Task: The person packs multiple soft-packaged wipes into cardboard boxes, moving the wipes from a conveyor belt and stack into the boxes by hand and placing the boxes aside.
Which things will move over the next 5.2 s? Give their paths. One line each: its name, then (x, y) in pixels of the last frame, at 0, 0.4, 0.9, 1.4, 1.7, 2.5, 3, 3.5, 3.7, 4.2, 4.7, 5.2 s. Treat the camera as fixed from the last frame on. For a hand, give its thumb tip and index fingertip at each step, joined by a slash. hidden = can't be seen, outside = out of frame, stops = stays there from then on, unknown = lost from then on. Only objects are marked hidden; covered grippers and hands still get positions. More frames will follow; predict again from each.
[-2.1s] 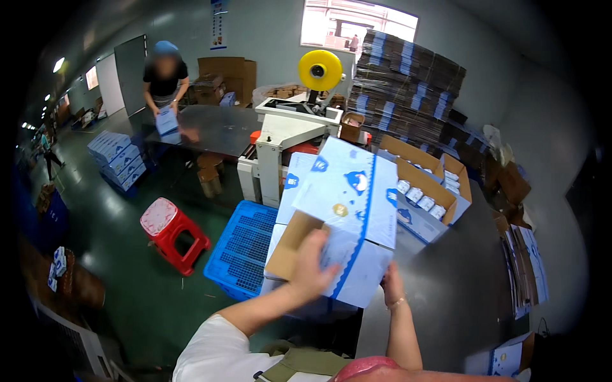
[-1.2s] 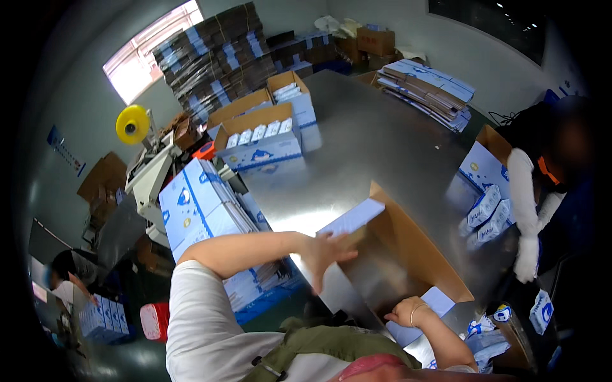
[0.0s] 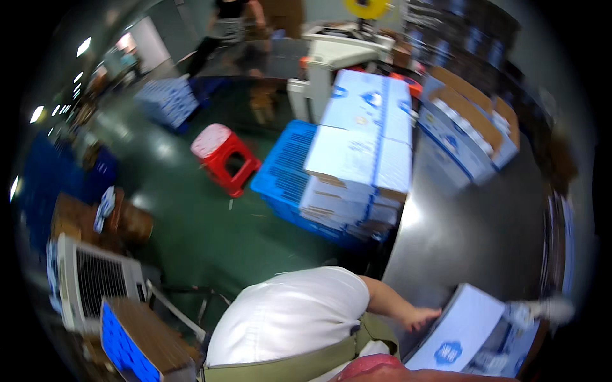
blue printed cardboard box: (461, 334) (448, 337) (440, 338) (446, 312) (435, 338) (458, 291) (457, 288) (458, 290) (462, 298) (460, 303) (471, 258) (471, 258)
blue and white wipes pack: hidden hidden hidden hidden hidden hidden outside outside (484, 371) (429, 279) (428, 223) (428, 223)
blue and white wipes pack: hidden hidden hidden hidden hidden outside outside outside outside outside (393, 347) (397, 334)
left hand: (441, 307)/(433, 312) (505, 251)/(504, 237) (471, 306)/(483, 303) (444, 299)/(452, 297) (394, 342)/(399, 343) (450, 244)/(454, 238) (446, 234)/(452, 224) (447, 236)/(453, 226) (451, 241)/(455, 234) (453, 248)/(454, 246) (460, 288)/(476, 287) (401, 335)/(416, 341)
right hand: (415, 374)/(437, 374) (407, 369)/(432, 368) (393, 359)/(414, 358) (400, 348)/(417, 352) (422, 369)/(421, 372) (433, 317)/(424, 314) outside outside (435, 378)/(453, 378) (427, 286)/(438, 279) (391, 361)/(417, 354) outside

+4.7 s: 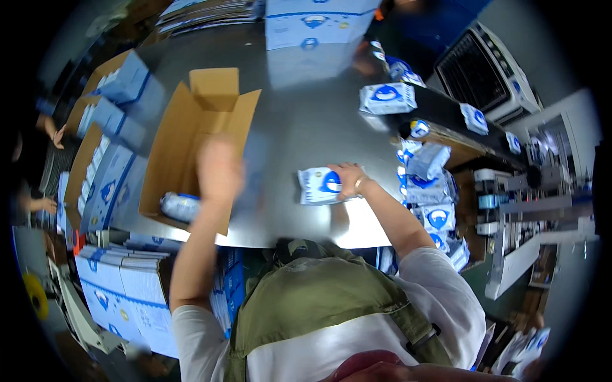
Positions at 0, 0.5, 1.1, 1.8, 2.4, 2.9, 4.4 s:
blue printed cardboard box: (201, 153) (201, 153) (201, 153) (201, 153) (201, 153) (201, 153) (205, 170)
blue and white wipes pack: (327, 184) (308, 201) (311, 198) (318, 204) (311, 220) (309, 224) (179, 205)
blue and white wipes pack: (387, 97) (387, 97) (387, 97) (348, 173) (338, 178) (322, 190) (193, 178)
blue and white wipes pack: (474, 118) (474, 118) (390, 76) (350, 143) (327, 165) (326, 171) (200, 156)
blue and white wipes pack: (514, 143) (514, 143) (514, 143) (514, 143) (393, 92) (336, 142) (206, 135)
left hand: (234, 168)/(229, 147) (308, 204)/(311, 181) (308, 198)/(314, 180) (310, 212)/(325, 192) (319, 225)/(331, 198) (306, 225)/(301, 229) (210, 252)/(205, 235)
right hand: (341, 198)/(329, 168) (418, 125)/(425, 104) (368, 100)/(361, 86) (348, 163)/(349, 135) (385, 110)/(376, 85) (340, 145)/(333, 139) (225, 193)/(222, 187)

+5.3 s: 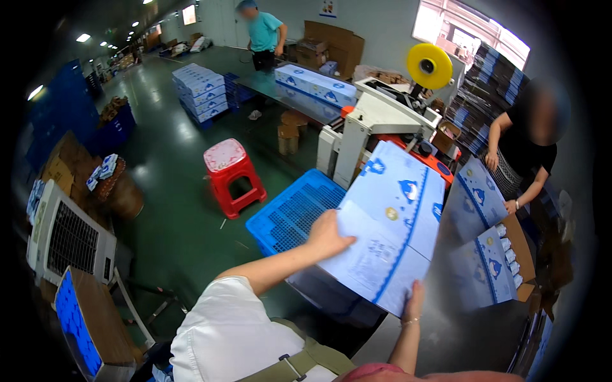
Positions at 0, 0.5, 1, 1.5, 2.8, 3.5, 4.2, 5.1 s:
blue printed cardboard box: (387, 224) outside outside outside outside outside outside (397, 376)
left hand: (353, 240)/(341, 218) outside (374, 379)/outside (399, 347)/(399, 329) (427, 353)/(433, 348) (432, 353)/(438, 349) (424, 350)/(429, 342) (417, 346)/(421, 334)
right hand: (418, 284)/(420, 281) outside outside outside outside outside outside outside

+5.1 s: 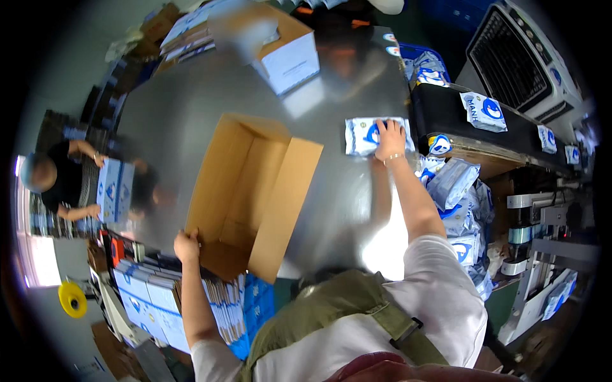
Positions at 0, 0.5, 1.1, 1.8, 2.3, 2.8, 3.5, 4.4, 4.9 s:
blue printed cardboard box: (251, 196) (264, 191) (235, 189) (217, 198) stops
blue and white wipes pack: (378, 136) (279, 182) (197, 236) stops
blue and white wipes pack: (483, 111) (483, 111) (483, 111) (483, 111) (342, 193) (295, 242) (285, 232) (286, 240) (284, 230)
blue and white wipes pack: (547, 138) (547, 138) (547, 138) (419, 95) (345, 162) (304, 235) (304, 223) (304, 220) (306, 217)
blue and white wipes pack: hidden hidden (384, 168) (384, 168) (384, 168) (384, 168) (384, 168) (384, 168) (399, 256)
blue and white wipes pack: hidden hidden hidden (544, 144) (544, 144) (544, 144) (544, 144) (403, 92) (397, 215)
left hand: (196, 230)/(188, 234) (201, 217)/(198, 221) (175, 222)/(173, 221) (294, 250)/(285, 214) (309, 249)/(302, 232) (299, 245)/(279, 238) (293, 228)/(282, 217) (284, 238)/(274, 228) (283, 225)/(277, 217)
right hand: (383, 145)/(380, 122) (332, 169)/(317, 151) (303, 225)/(298, 206) (436, 108)/(424, 80) (356, 181)/(355, 151) (334, 217)/(329, 202) (307, 210)/(312, 200) (388, 101)/(386, 81) (371, 215)/(366, 196)

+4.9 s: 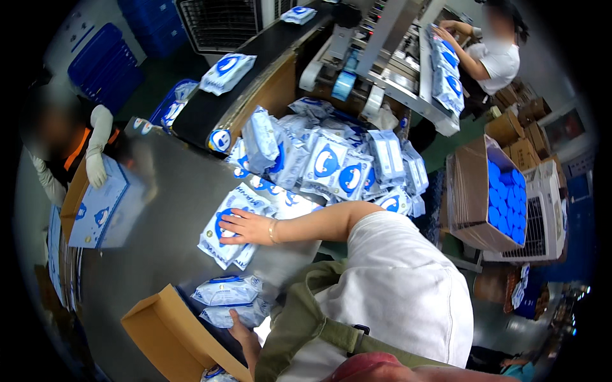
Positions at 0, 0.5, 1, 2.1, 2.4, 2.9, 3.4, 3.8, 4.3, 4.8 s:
blue printed cardboard box: (182, 339) (182, 339) (182, 339) (216, 354) (191, 340) outside stops
blue printed cardboard box: outside outside outside outside outside outside outside (187, 352) (172, 334) (195, 297)
blue and white wipes pack: (234, 313) (236, 308) (208, 343) (211, 376) (211, 376) hidden hidden hidden hidden hidden
blue and white wipes pack: (228, 290) (223, 286) (196, 327) (212, 366) (212, 366) hidden hidden hidden hidden hidden
blue and white wipes pack: (245, 250) (207, 260) (181, 324) (214, 357) (214, 357) hidden hidden hidden hidden hidden
blue and white wipes pack: (232, 224) (216, 223) (181, 220) (220, 284) (220, 284) hidden hidden hidden hidden hidden
left hand: (233, 311)/(228, 311) (238, 304)/(232, 305) (218, 341)/(205, 341) outside outside outside outside outside (201, 352)/(172, 346) (239, 321)/(234, 312)
right hand: (246, 236)/(220, 237) (221, 230)/(213, 201) (213, 201)/(198, 193) (221, 262)/(218, 261) (205, 288)/(206, 290) outside (126, 327)/(132, 337) (234, 284)/(232, 271) (147, 298)/(139, 287) (241, 269)/(210, 258)

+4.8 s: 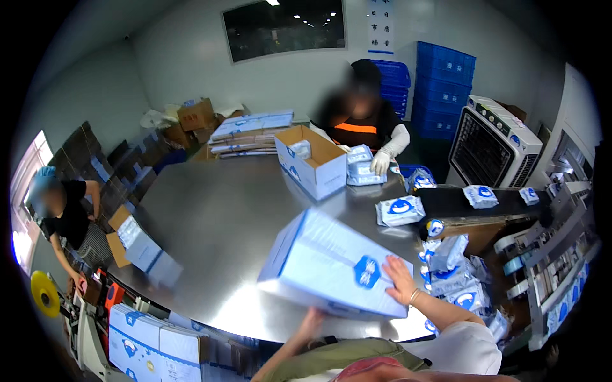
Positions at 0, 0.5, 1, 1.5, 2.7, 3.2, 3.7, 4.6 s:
blue printed cardboard box: (335, 265) (318, 288) (301, 278) (293, 276) (287, 288) (298, 279) (268, 279) (260, 276)
blue and white wipes pack: hidden (516, 202) (516, 202) (516, 202) (383, 250) (286, 269) (233, 310) (233, 310)
blue and white wipes pack: hidden hidden hidden (495, 195) (495, 195) (495, 195) (495, 195) (416, 195)
left hand: (305, 310)/(304, 305) (336, 318)/(336, 309) (242, 294)/(233, 292) (241, 293)/(233, 294) (234, 297)/(225, 302) (241, 286)/(236, 293) (209, 295)/(205, 294) (326, 326)/(314, 301)
right hand: (379, 289)/(378, 264) (347, 288)/(367, 275) (331, 301)/(329, 286) (325, 297)/(315, 275) (387, 267)/(383, 251) (313, 267)/(303, 260) (327, 288)/(324, 269) (425, 203)/(417, 185)

